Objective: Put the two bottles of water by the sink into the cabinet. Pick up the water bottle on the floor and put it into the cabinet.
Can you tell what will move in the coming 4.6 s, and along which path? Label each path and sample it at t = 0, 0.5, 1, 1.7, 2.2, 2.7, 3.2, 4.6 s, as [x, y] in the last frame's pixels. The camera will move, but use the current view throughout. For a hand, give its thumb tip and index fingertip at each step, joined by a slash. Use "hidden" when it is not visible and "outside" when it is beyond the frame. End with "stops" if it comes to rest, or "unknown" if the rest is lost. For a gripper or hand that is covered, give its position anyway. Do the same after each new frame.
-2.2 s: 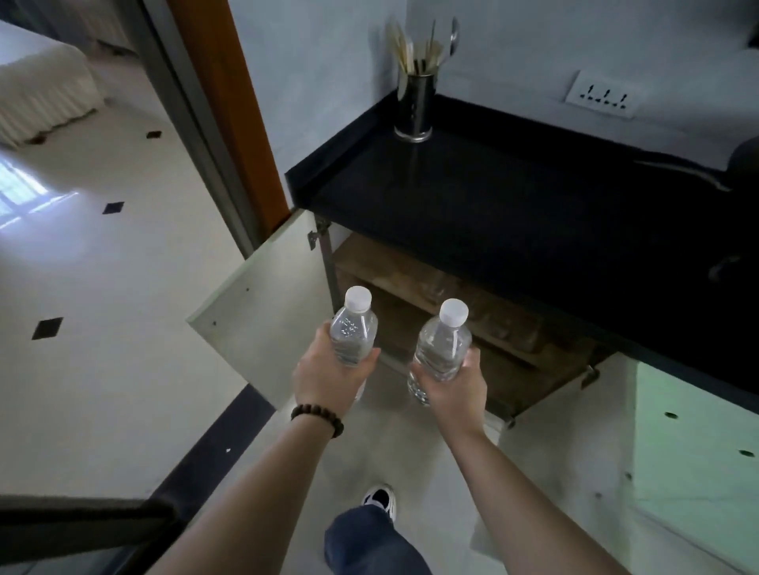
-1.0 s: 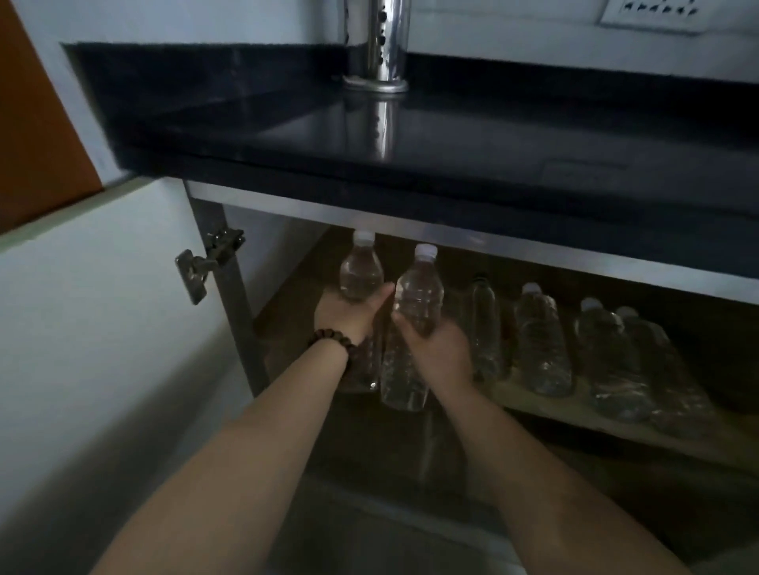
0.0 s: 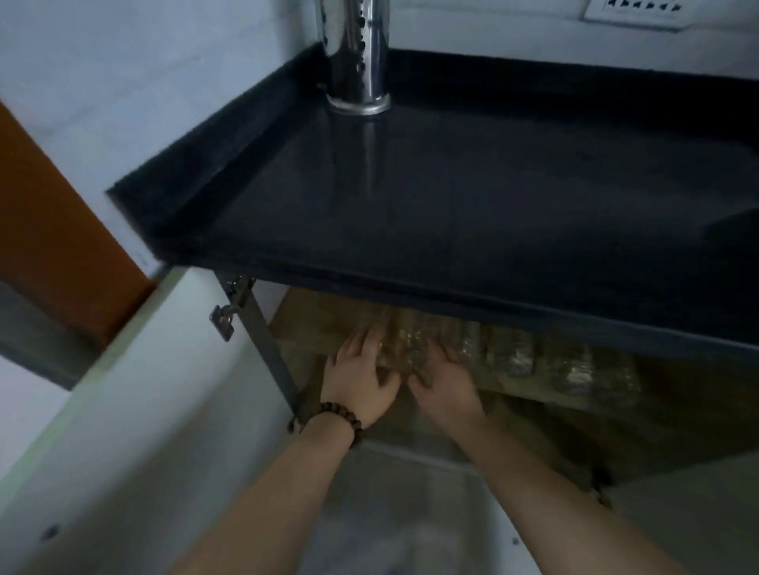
left hand: [398, 366]/[378, 323] [747, 519]/[625, 372] unknown
right hand: [405, 370]/[428, 333] outside unknown

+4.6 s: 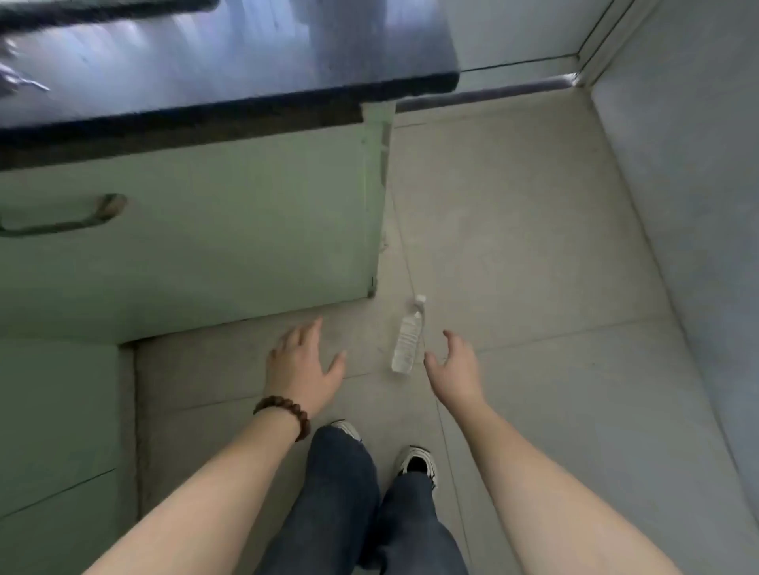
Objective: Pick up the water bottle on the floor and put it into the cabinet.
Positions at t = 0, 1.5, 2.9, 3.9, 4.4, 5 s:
clear water bottle with white cap: [408, 337] [556, 288] outside hidden hidden hidden
left hand: [341, 350]/[315, 317] [476, 300]/[430, 242] outside unknown
right hand: [428, 354]/[446, 333] [532, 277]/[614, 227] outside unknown

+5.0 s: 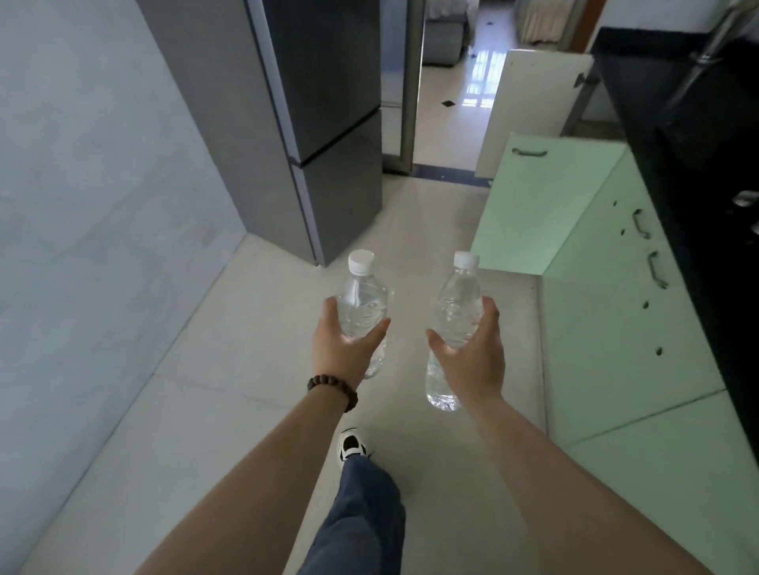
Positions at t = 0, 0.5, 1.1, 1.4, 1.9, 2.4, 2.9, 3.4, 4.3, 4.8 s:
clear water bottle with white cap: [363, 311] [372, 173] [431, 80] [448, 61] [489, 51] [546, 68] [565, 86] [573, 141] [618, 147] [616, 149]
clear water bottle with white cap: [454, 332] [444, 189] [476, 90] [483, 67] [504, 50] [550, 69] [568, 85] [571, 148] [616, 156] [620, 148]
left hand: [387, 319]/[355, 308] [387, 169]/[368, 161] [444, 74]/[431, 65] [460, 52]/[448, 43] [491, 42]/[488, 33] [543, 55]/[549, 49] [564, 73]/[571, 67] [570, 133]/[577, 124] [615, 135]/[623, 131] [607, 144]/[623, 136]
right hand: [429, 330]/[479, 296] [426, 187]/[468, 167] [460, 87]/[493, 77] [468, 64]/[499, 56] [494, 43]/[523, 45] [546, 62]/[572, 65] [565, 79]/[589, 85] [570, 141]/[588, 148] [624, 139]/[631, 154] [619, 142]/[620, 146]

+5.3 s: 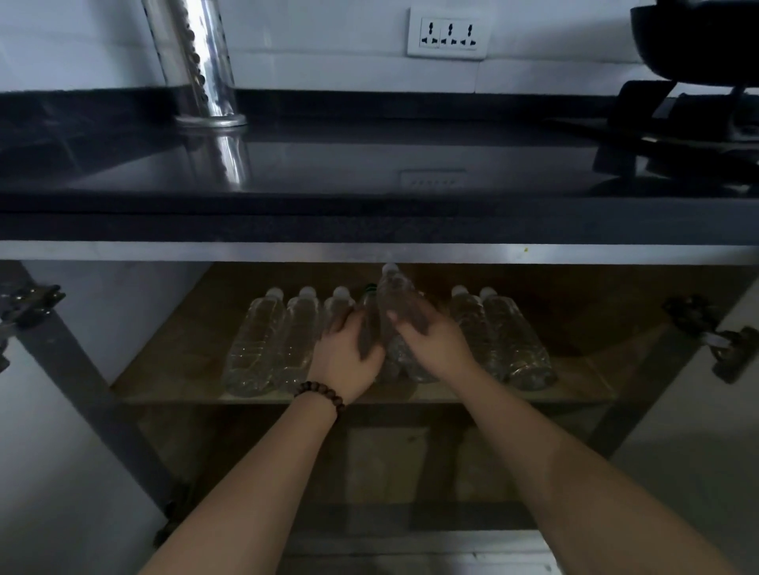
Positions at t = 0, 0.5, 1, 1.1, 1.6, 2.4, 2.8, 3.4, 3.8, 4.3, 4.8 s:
clear water bottle with white cap: [406, 318] [405, 315] [442, 321] [441, 320] [459, 328] [478, 324] [482, 336] [489, 337] [481, 331] stops
clear water bottle with white cap: [424, 348] [424, 348] [422, 336] [421, 334] [418, 322] [438, 331] [418, 321] [443, 328] [443, 334] [446, 341] [446, 341]
clear water bottle with white cap: [477, 332] [485, 330] [501, 328] [502, 328] [510, 328] [551, 341] [561, 344] [547, 332] [537, 331] [540, 365] [540, 365]
clear water bottle with white cap: [517, 339] [514, 326] [548, 328] [549, 328] [551, 330] [556, 328] [560, 336] stops
left hand: [387, 338]/[376, 308] [437, 352]/[418, 301] [460, 360]/[445, 311] [466, 359]/[450, 311] [461, 370]/[444, 316] [546, 384]/[541, 343] [498, 376]/[476, 311] [472, 370]/[480, 345] [468, 377]/[477, 346] [372, 385]/[346, 329] [369, 375]/[345, 333]
right hand: [392, 309]/[396, 297] [465, 364]/[489, 336] [494, 362]/[516, 345] [494, 362]/[516, 344] [487, 367]/[508, 329] [542, 370]/[544, 339] [507, 394]/[523, 327] [510, 374]/[513, 330] [488, 372]/[488, 336] [362, 387]/[369, 320] [364, 375]/[370, 328]

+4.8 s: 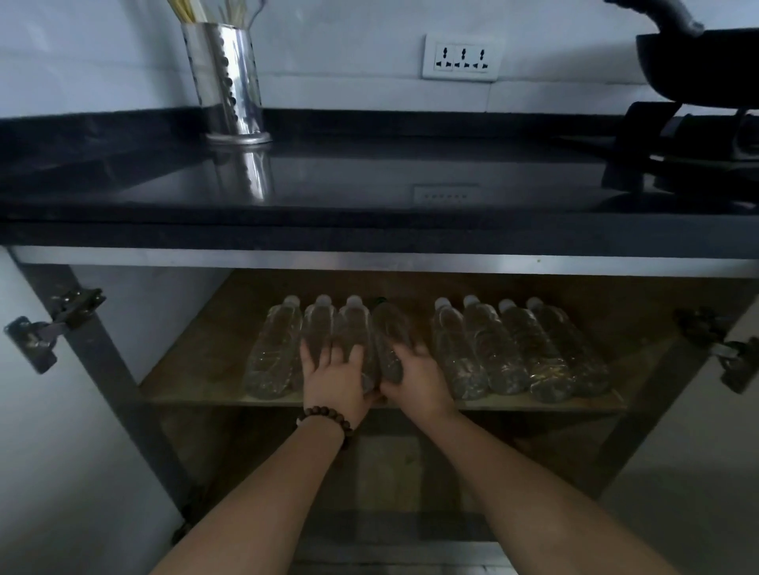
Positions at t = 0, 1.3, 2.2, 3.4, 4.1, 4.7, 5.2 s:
clear water bottle with white cap: [274, 349] [274, 349] [282, 337] [381, 338] [418, 337] stops
clear water bottle with white cap: [317, 336] [317, 336] [317, 336] [417, 336] [465, 327] [485, 326] [495, 327]
clear water bottle with white cap: [353, 341] [525, 327] [532, 326] stops
clear water bottle with green cap: [390, 339] [576, 332] [573, 333] [573, 333] [573, 333] [573, 333] [571, 325]
left hand: [384, 380]/[361, 339] [553, 366]/[548, 323] [313, 352]/[285, 330] [396, 355]/[392, 343] [433, 361]/[432, 343] [483, 389]/[437, 326] [473, 382]/[442, 336]
right hand: [379, 381]/[385, 335] [566, 379]/[563, 333] [454, 370]/[457, 315] [398, 389]/[408, 331] [453, 364]/[465, 310] [478, 361]/[510, 303] [525, 365]/[562, 328]

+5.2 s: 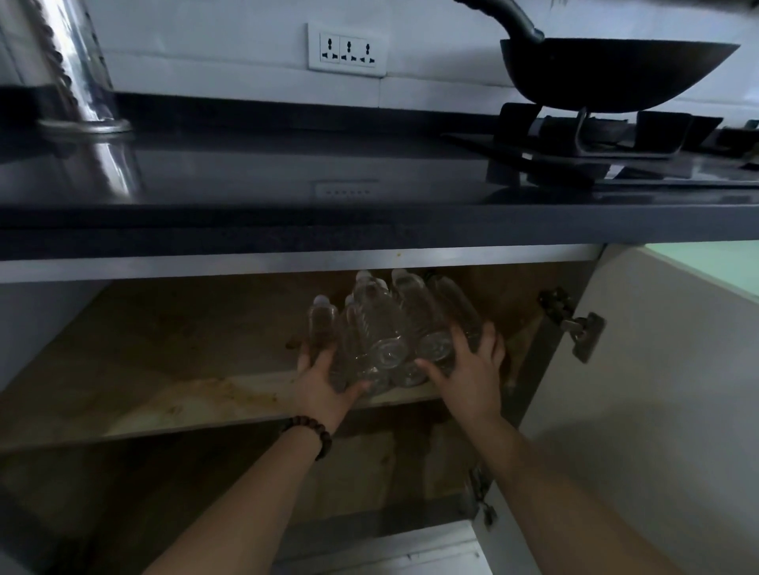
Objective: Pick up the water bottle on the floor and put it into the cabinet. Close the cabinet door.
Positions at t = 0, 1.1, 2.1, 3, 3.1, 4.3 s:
clear water bottle with white cap: [323, 338] [317, 323] hidden hidden hidden hidden
clear water bottle with green cap: [459, 314] [474, 319] hidden hidden hidden hidden
pale green cabinet door: outside outside outside outside outside [65, 532]
pale green cabinet door: [640, 409] [640, 409] [640, 409] [640, 409] [640, 409] [524, 418]
left hand: [370, 379]/[339, 336] [374, 355]/[343, 326] unknown
right hand: [418, 357]/[451, 318] [434, 364]/[458, 320] unknown

